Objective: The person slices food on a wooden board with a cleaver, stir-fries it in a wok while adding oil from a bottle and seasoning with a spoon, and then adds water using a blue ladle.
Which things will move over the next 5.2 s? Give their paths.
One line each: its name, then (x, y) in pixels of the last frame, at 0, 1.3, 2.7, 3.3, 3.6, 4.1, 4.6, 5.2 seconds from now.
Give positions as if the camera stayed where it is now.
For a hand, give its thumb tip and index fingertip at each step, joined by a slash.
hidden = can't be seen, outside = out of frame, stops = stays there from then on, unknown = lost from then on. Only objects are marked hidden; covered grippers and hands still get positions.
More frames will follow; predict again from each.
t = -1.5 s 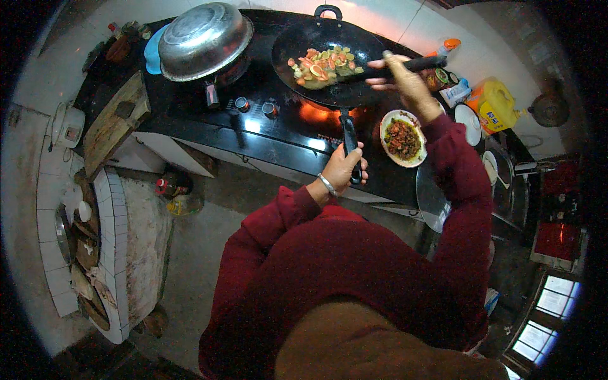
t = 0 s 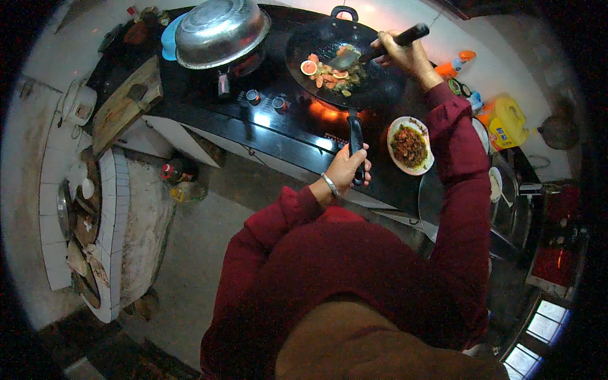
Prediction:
metal spatula with black handle: (377, 51) (382, 77) (383, 43) (389, 64) (414, 76) (388, 58) (370, 77) (365, 85)
right hand: (381, 34)/(376, 42) (405, 66)/(394, 71) (388, 22)/(383, 31) (405, 42)/(396, 51) (428, 54)/(420, 59) (401, 59)/(395, 60) (384, 89)/(372, 83) (381, 102)/(372, 97)

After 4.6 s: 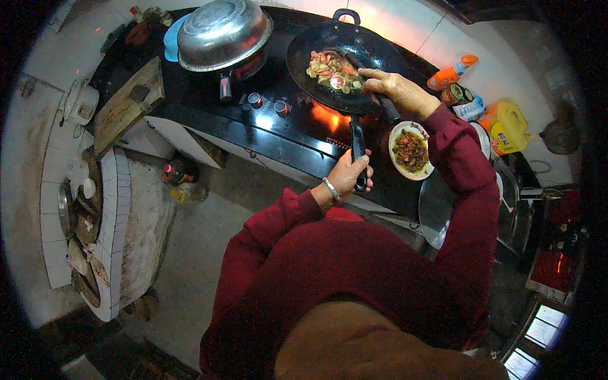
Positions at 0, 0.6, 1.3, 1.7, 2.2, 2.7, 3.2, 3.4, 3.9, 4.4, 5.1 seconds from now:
metal spatula with black handle: (369, 82) (364, 91) (385, 60) (390, 68) (415, 91) (366, 123) stops
blue and white seasoning bag: (469, 109) (469, 109) (469, 109) (469, 109) (469, 109) (469, 109) (469, 109) (469, 109) (471, 107) (463, 108) (485, 127)
right hand: (383, 94)/(371, 88) (380, 108)/(371, 103) (398, 73)/(392, 69) (399, 67)/(392, 66) (434, 84)/(426, 88) (366, 152)/(362, 139) (377, 162)/(363, 130) (390, 156)/(388, 127) (473, 111)/(476, 107) (468, 105)/(473, 103) (493, 129)/(496, 127)

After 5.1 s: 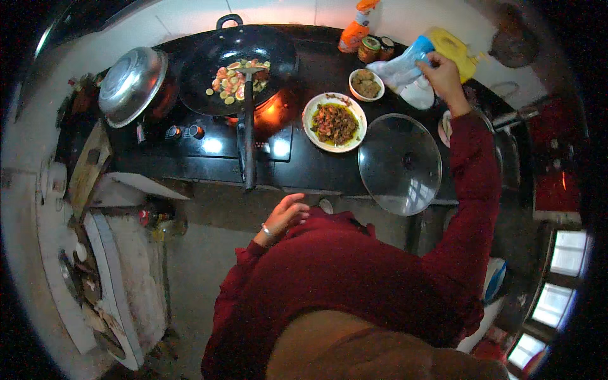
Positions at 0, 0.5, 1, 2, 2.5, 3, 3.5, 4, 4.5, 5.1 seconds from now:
blue and white seasoning bag: (403, 66) (323, 215) (335, 239) (298, 242) (287, 250) (267, 240) (265, 242) (254, 238) (214, 242) (194, 233)
white plastic spoon: hidden hidden hidden hidden hidden (302, 228) (309, 234) (303, 215) (246, 63) (250, 45)
left hand: (298, 206)/(302, 195) (299, 209)/(320, 192) (298, 234)/(314, 211) (276, 242)/(281, 224) (265, 242)/(274, 228) (246, 251)/(260, 228) (235, 257)/(257, 227) (230, 253)/(251, 225) (206, 261)/(217, 234) (189, 254)/(199, 231)
right hand: (417, 64)/(422, 62) (354, 223)/(346, 211) (363, 234)/(353, 225) (335, 219)/(331, 216) (321, 226)/(321, 226) (323, 213)/(320, 213) (343, 215)/(335, 215) (333, 195)/(328, 197) (278, 55)/(274, 56) (270, 42)/(271, 44)

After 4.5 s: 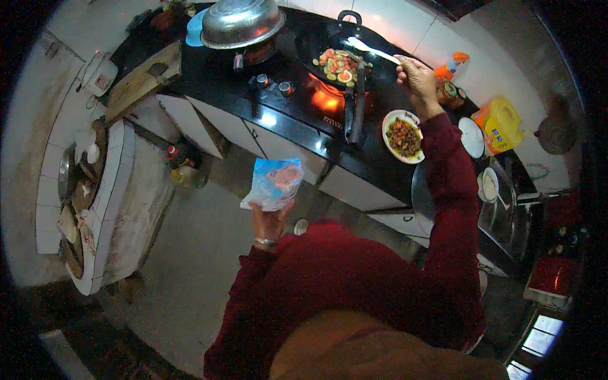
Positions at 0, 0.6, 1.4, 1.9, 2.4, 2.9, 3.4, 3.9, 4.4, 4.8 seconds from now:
blue and white seasoning bag: (274, 184) (254, 173) (254, 170) (259, 166) (274, 152) (310, 170) (302, 160) (292, 154) (294, 150) (296, 151)
white plastic spoon: (374, 52) (369, 42) (374, 41) (371, 49) (337, 66) (335, 110) (331, 155) (324, 141) (326, 137) (323, 142)
left hand: (252, 203)/(268, 184) (231, 190)/(248, 175) (232, 187)/(249, 173) (235, 182)/(254, 169) (245, 167)/(270, 155) (280, 174)/(310, 171) (268, 169)/(297, 163) (258, 165)/(288, 155) (261, 161)/(288, 151) (262, 160)/(291, 152)
right hand: (402, 59)/(396, 59) (388, 48)/(386, 50) (393, 45)/(391, 48) (382, 41)/(385, 42) (377, 64)/(369, 59) (340, 178)/(331, 169) (354, 148)/(348, 148) (359, 133)/(352, 132) (358, 131)/(353, 131) (350, 136)/(346, 133)

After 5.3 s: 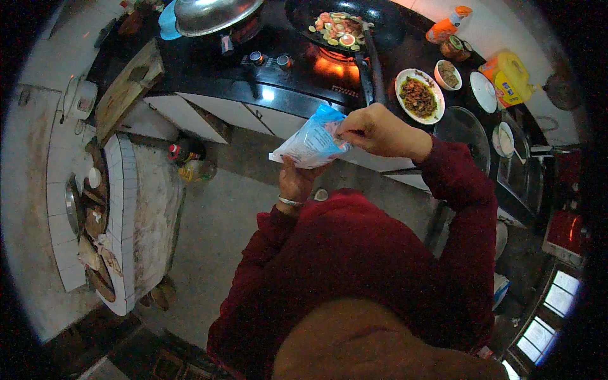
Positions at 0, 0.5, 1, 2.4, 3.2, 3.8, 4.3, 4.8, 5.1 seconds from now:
metal spatula with black handle: (373, 59) (373, 59) (373, 59) (373, 59) (373, 59) (373, 59) (373, 57) (419, 7) (413, 15)
blue and white seasoning bag: (313, 140) (312, 135) (295, 126) (298, 127) (481, 72) (464, 56) stops
white plastic spoon: (336, 131) (341, 115) (346, 99) (345, 88) hidden hidden hidden hidden hidden
left hand: (282, 155)/(306, 139) (283, 152)/(308, 137) (262, 150)/(288, 128) (267, 151)/(291, 131) (354, 157)/(376, 152) (348, 163)/(360, 150) (333, 105)/(353, 96) (368, 90)/(374, 89) unknown
right hand: (346, 136)/(342, 138) (342, 133)/(334, 129) (380, 84)/(374, 86) (382, 74)/(375, 75) (502, 98)/(504, 90) (479, 48)/(479, 39) (387, 85)/(371, 75) outside/(422, 4) outside/(418, 1)

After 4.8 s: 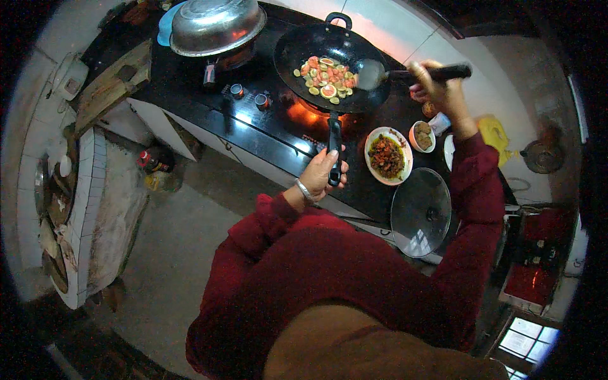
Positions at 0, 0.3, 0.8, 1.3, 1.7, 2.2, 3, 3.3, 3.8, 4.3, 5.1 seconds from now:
metal spatula with black handle: (410, 74) (402, 80) (404, 89) (392, 82) (392, 78) (359, 71) (405, 78) (396, 70) (376, 78) (395, 78) (373, 94)
right hand: (414, 68)/(414, 72) (417, 55)/(412, 66) (423, 67)/(415, 74) (422, 77)/(409, 81) (406, 69)/(396, 74) (370, 81)/(358, 76) (423, 42)/(416, 54) (421, 51)/(409, 59) (396, 66)/(384, 73) (406, 67)/(397, 71) (381, 101)/(371, 99)

